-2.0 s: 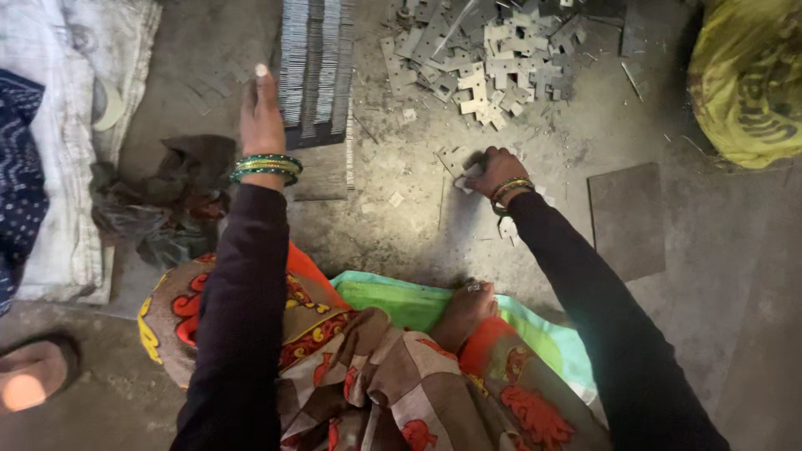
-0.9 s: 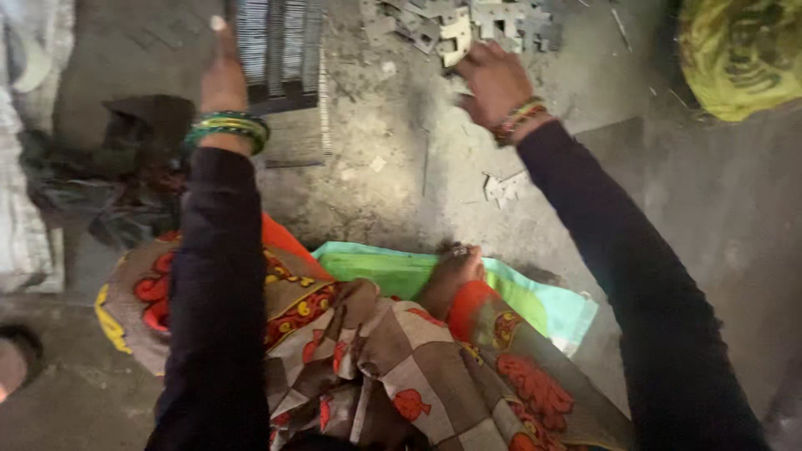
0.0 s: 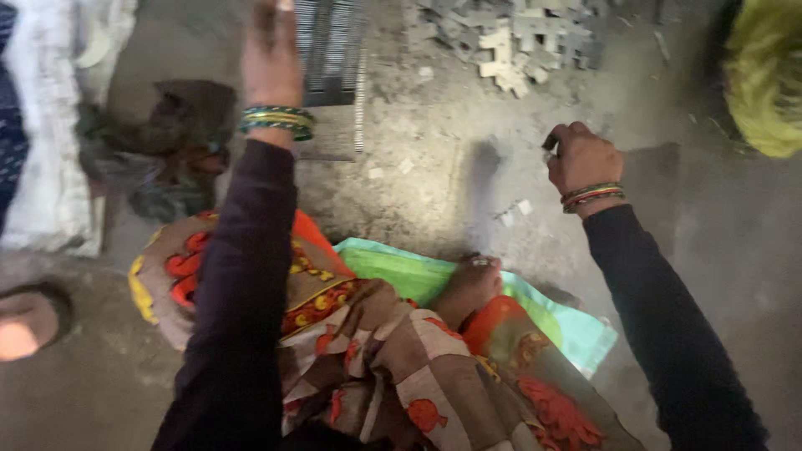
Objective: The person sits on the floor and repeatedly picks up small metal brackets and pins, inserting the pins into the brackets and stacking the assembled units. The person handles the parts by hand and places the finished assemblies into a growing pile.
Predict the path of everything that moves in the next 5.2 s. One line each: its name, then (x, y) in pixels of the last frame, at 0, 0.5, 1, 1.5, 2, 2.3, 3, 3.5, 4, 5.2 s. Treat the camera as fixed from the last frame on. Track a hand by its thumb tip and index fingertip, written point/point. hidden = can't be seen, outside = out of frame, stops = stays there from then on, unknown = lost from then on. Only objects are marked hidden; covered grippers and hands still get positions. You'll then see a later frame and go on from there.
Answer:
E-shaped metal plate: (551, 148) (325, 75) hidden hidden hidden hidden hidden hidden hidden hidden
E-shaped metal plate: hidden hidden hidden hidden (471, 87) (435, 92) hidden hidden hidden hidden
left hand: (289, 8)/outside (353, 88)/(337, 69) (312, 87)/(317, 74) (349, 95)/(334, 19) (351, 57)/(348, 24) (375, 83)/(361, 55) (278, 91)/(275, 39) (315, 119)/(253, 31) (313, 119)/(255, 26) (336, 55)/(318, 13)
right hand: (551, 161)/(552, 150) (363, 134)/(373, 104) (435, 163)/(440, 143) (467, 142)/(474, 123) (468, 90)/(489, 77) (427, 119)/(425, 103) (419, 172)/(422, 150) (323, 142)/(351, 77) (320, 130)/(354, 70) (482, 152)/(447, 124)

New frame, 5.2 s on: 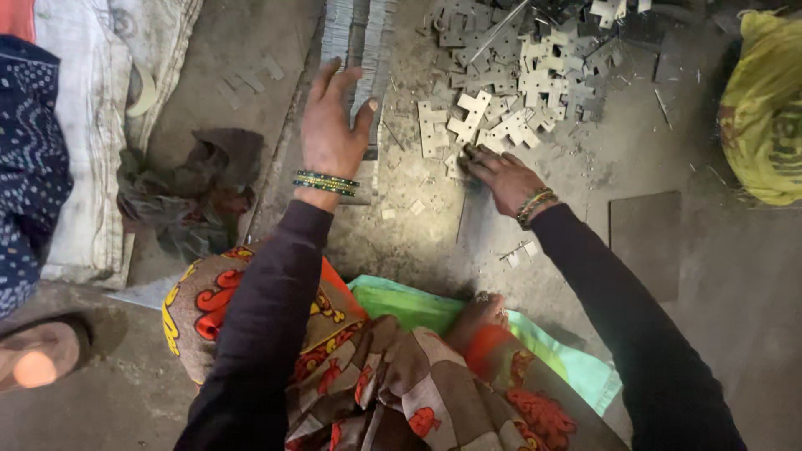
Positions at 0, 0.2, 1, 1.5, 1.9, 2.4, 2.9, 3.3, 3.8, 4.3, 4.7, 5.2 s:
E-shaped metal plate: (470, 115) (470, 115) (473, 113) (474, 120) (416, 159) (358, 138) hidden hidden hidden hidden hidden hidden
E-shaped metal plate: (432, 129) (432, 129) (432, 129) (432, 129) (432, 129) (432, 129) (432, 129) (432, 129) (417, 125) (401, 161) (353, 146) hidden
left hand: (368, 105)/(355, 71) (390, 117)/(384, 84) (367, 92)/(358, 65) (349, 76)/(336, 51) (301, 60)/(303, 52) (292, 73)/(297, 79) (301, 70)/(303, 64) (290, 57)/(298, 66) (306, 75)/(304, 51) (303, 55)/(312, 60) (314, 93)/(306, 47) (308, 69)/(301, 89)
right hand: (501, 189)/(468, 163) (523, 160)/(522, 140) (496, 147)/(492, 125) (496, 102)/(490, 98) (436, 168)/(437, 153) (362, 144)/(383, 95) (379, 152)/(403, 103) (434, 145)/(455, 126) (426, 150)/(454, 133) (415, 169)/(427, 154) (349, 148)/(384, 104) (411, 150)/(413, 113)

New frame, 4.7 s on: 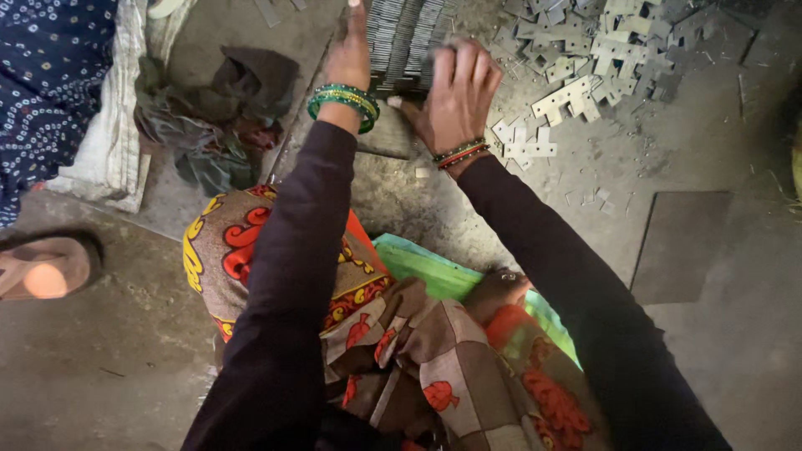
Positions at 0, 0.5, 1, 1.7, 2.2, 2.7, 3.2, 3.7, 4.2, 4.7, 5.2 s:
E-shaped metal plate: (566, 100) (566, 100) (558, 129) (575, 119) (575, 119) (575, 119) (571, 115) (518, 135) (533, 136) (485, 129) (405, 96)
E-shaped metal plate: (530, 147) (530, 147) (530, 147) (542, 164) (492, 147) (414, 95) hidden hidden hidden hidden hidden
left hand: (356, 30)/outside outside/(341, 23) outside outside outside (374, 21)/outside outside/(357, 2) outside outside outside (374, 4)/outside
right hand: (390, 98)/(438, 53) (450, 110)/(460, 70) (570, 126)/(567, 111) (539, 178)/(558, 155) (500, 160)/(509, 146) (427, 99)/(424, 47) (580, 134)/(568, 118) (522, 146)/(535, 125) (532, 159)/(553, 128) (502, 146)/(520, 130) (403, 99)/(422, 56)

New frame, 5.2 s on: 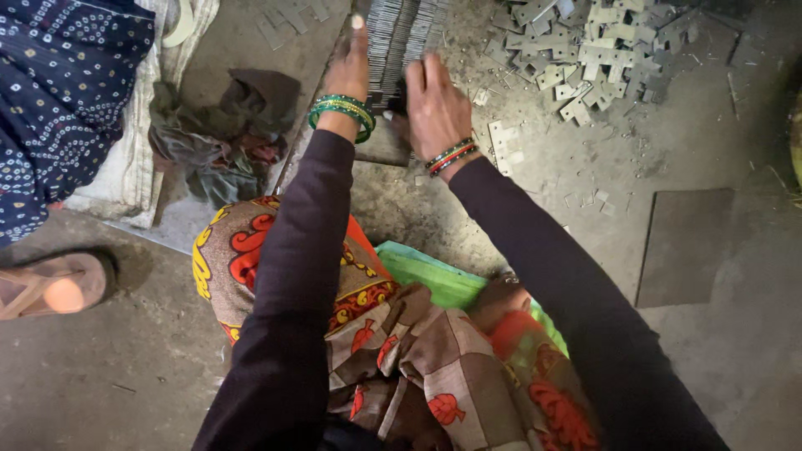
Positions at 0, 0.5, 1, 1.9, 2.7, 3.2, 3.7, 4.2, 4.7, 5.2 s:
E-shaped metal plate: (505, 145) (505, 145) (479, 132) (403, 118) hidden hidden hidden hidden hidden hidden
left hand: (365, 27)/(362, 10) (362, 33)/(360, 10) (351, 3)/(355, 11) (355, 12)/(355, 57) (358, 23)/(360, 36) (476, 105)/(469, 45) (491, 181)/(498, 156) (487, 195)/(494, 170) (482, 195)/(492, 170) (492, 190)/(501, 167)
right hand: (397, 113)/(412, 71) (516, 171)/(549, 151) (482, 140)/(488, 141) (409, 143)/(434, 85) (377, 100)/(416, 34) (479, 146)/(506, 91) (600, 70)/(652, 32) (556, 142)/(594, 88) (661, 62)/(707, 30) (614, 99)/(638, 70)

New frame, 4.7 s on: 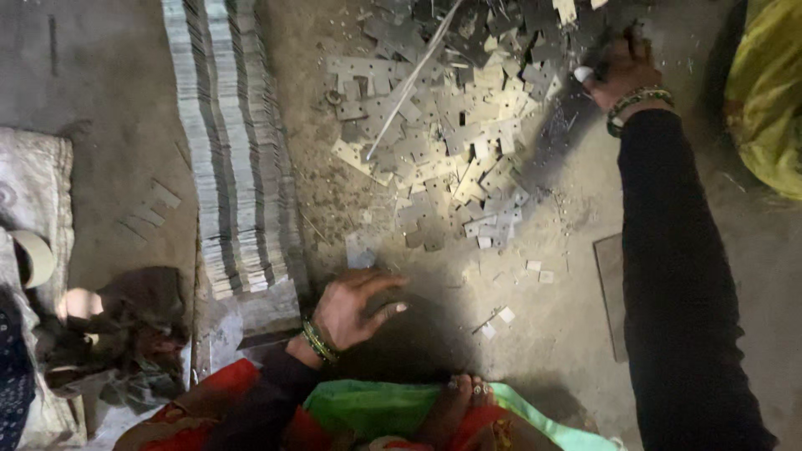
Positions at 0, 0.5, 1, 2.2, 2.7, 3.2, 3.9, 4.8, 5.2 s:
E-shaped metal plate: hidden hidden hidden (449, 272) (449, 272) (322, 247) (254, 257) hidden hidden
left hand: (400, 309)/(403, 280) (404, 307)/(407, 280) (399, 307)/(406, 281) (389, 304)/(389, 287) (384, 299)/(382, 275) (169, 247)/(179, 227) (221, 234)/(208, 203) (165, 260)/(164, 231) (170, 264)/(168, 237)
right hand: (574, 72)/(613, 24) (529, 138)/(546, 96) (483, 247)/(494, 189) (483, 275)/(467, 246) (477, 265)/(455, 247) (345, 257)/(351, 238) (272, 264)/(273, 203) (510, 257)/(532, 248) (493, 244)/(492, 221)

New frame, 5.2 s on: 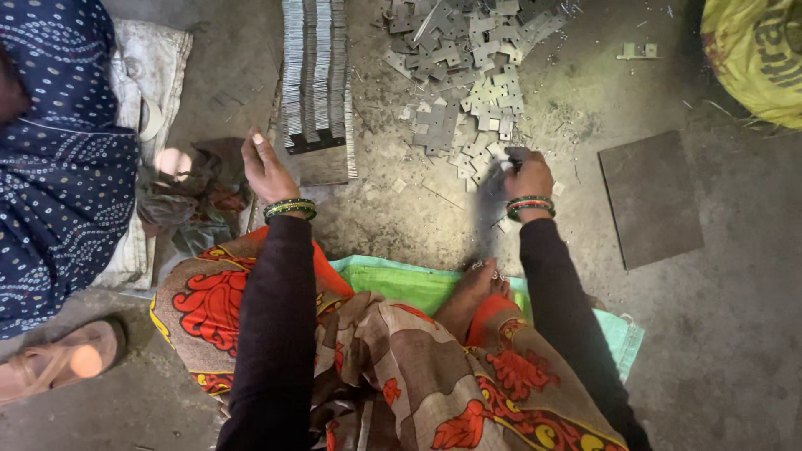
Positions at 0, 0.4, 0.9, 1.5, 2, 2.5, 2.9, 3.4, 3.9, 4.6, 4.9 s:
E-shaped metal plate: (514, 159) (504, 152) (494, 153) (481, 154) (473, 159) (332, 149) (324, 145) hidden hidden hidden hidden
E-shaped metal plate: hidden hidden hidden hidden hidden (478, 180) (478, 180) (478, 180) (476, 178) (341, 144) (309, 140)
left hand: (253, 130)/(251, 119) (254, 131)/(253, 122) (257, 128)/(263, 124) (261, 126)/(263, 119) (263, 119)/(270, 121) (260, 117)/(264, 124) (261, 112)/(283, 107) (249, 114)/(267, 109) (259, 114)/(260, 109) (275, 78)/(287, 92) (295, 83)/(297, 113)
right hand: (508, 165)/(508, 145) (512, 173)/(509, 143) (489, 171)/(518, 153) (477, 164)/(493, 146) (477, 177)/(500, 154) (361, 154)/(359, 132) (326, 146)/(331, 92) (361, 174)/(379, 127) (498, 197)/(486, 172) (405, 141)/(389, 130) (339, 150)/(328, 136)

